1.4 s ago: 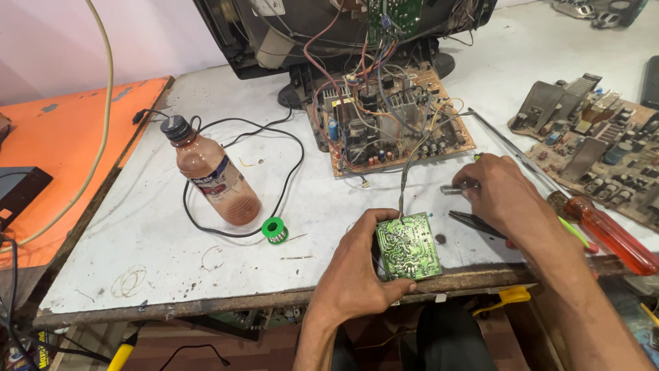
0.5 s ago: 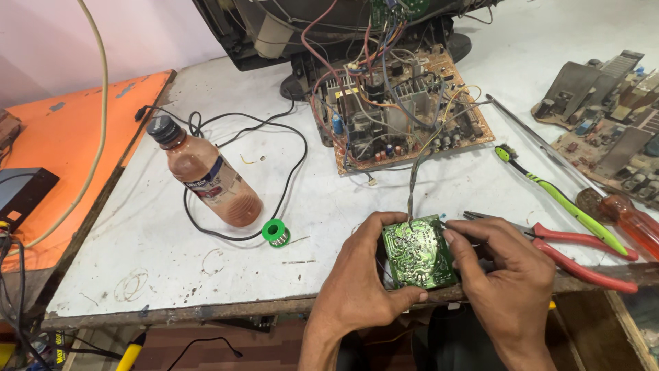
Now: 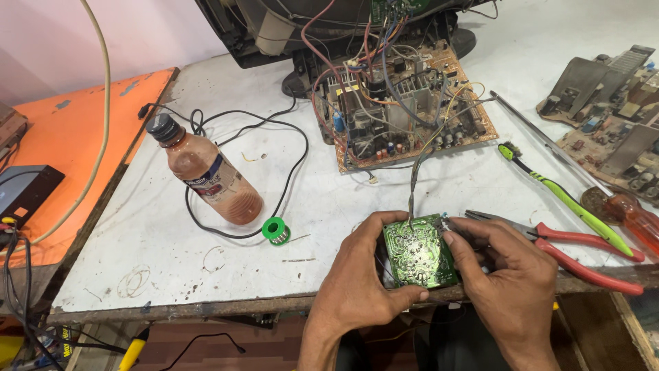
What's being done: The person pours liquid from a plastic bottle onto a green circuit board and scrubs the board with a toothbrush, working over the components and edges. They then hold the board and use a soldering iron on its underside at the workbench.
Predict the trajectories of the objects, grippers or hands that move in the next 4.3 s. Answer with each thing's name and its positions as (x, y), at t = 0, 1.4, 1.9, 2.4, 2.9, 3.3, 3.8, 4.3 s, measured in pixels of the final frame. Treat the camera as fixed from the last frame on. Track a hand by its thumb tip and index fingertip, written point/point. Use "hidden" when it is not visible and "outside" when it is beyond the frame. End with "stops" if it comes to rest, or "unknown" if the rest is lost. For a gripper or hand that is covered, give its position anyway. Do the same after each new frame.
small metal razor blade: (444, 228) (434, 234) (434, 236) (429, 235) stops
right hand: (449, 236)/(453, 219) (442, 244)/(442, 231) (440, 242)/(439, 232) (437, 244)/(436, 229) (433, 245)/(432, 229) stops

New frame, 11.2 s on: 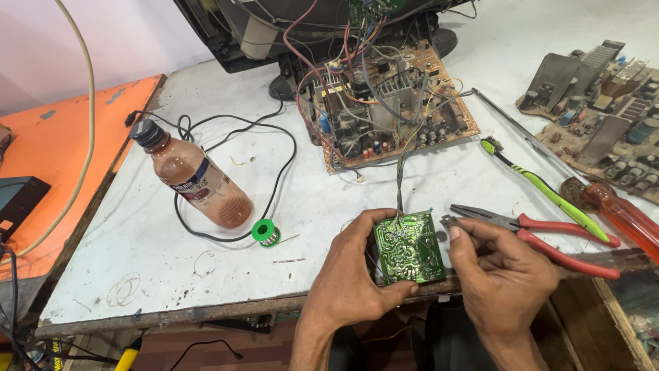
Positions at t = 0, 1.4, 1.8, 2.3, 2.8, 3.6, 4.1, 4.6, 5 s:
small metal razor blade: (451, 224) (477, 238) (473, 238) (469, 236) (457, 236) (430, 222) (421, 228) (417, 227) (415, 226)
right hand: (459, 230)/(464, 219) (486, 244)/(489, 241) (483, 244)/(486, 240) (477, 240)/(482, 238) (464, 239)/(471, 232) (435, 225)/(434, 213) (428, 235)/(425, 221) (422, 238)/(418, 220) (420, 236)/(417, 220)

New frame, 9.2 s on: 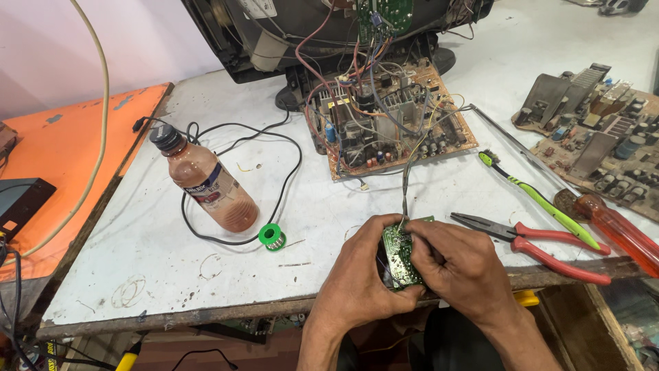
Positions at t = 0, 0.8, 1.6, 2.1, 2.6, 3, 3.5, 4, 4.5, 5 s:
small metal razor blade: (409, 232) (412, 232) (414, 232) (419, 237) (424, 228) (439, 224) (465, 223) (476, 224) stops
right hand: (413, 243)/(410, 223) (421, 239)/(415, 221) (422, 237)/(415, 220) (424, 240)/(418, 225) (433, 232)/(432, 217) (445, 229)/(444, 216) (472, 227)/(470, 216) (483, 226)/(481, 216) stops

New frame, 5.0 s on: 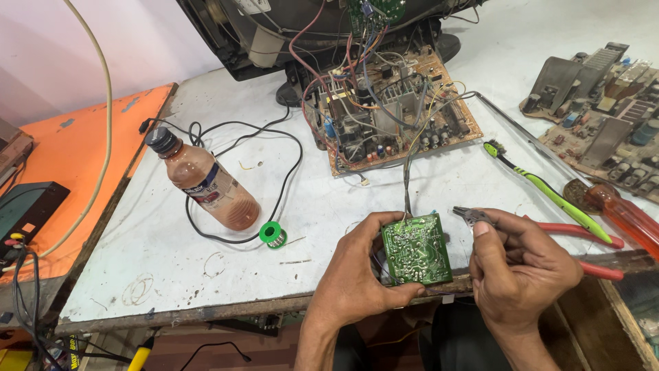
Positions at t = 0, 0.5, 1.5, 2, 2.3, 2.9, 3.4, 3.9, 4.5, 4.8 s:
small metal razor blade: (476, 220) (472, 217) (416, 235) (411, 233) (410, 234) (410, 234) (410, 231) (410, 234) (409, 234) (424, 223)
right hand: (483, 222)/(480, 212) (479, 221)/(477, 210) (424, 241)/(419, 227) (418, 241)/(413, 225) (417, 240)/(412, 223) (416, 242)/(411, 225) (416, 242)/(411, 225) (416, 242)/(410, 224) (416, 242)/(411, 225) (426, 232)/(422, 217)

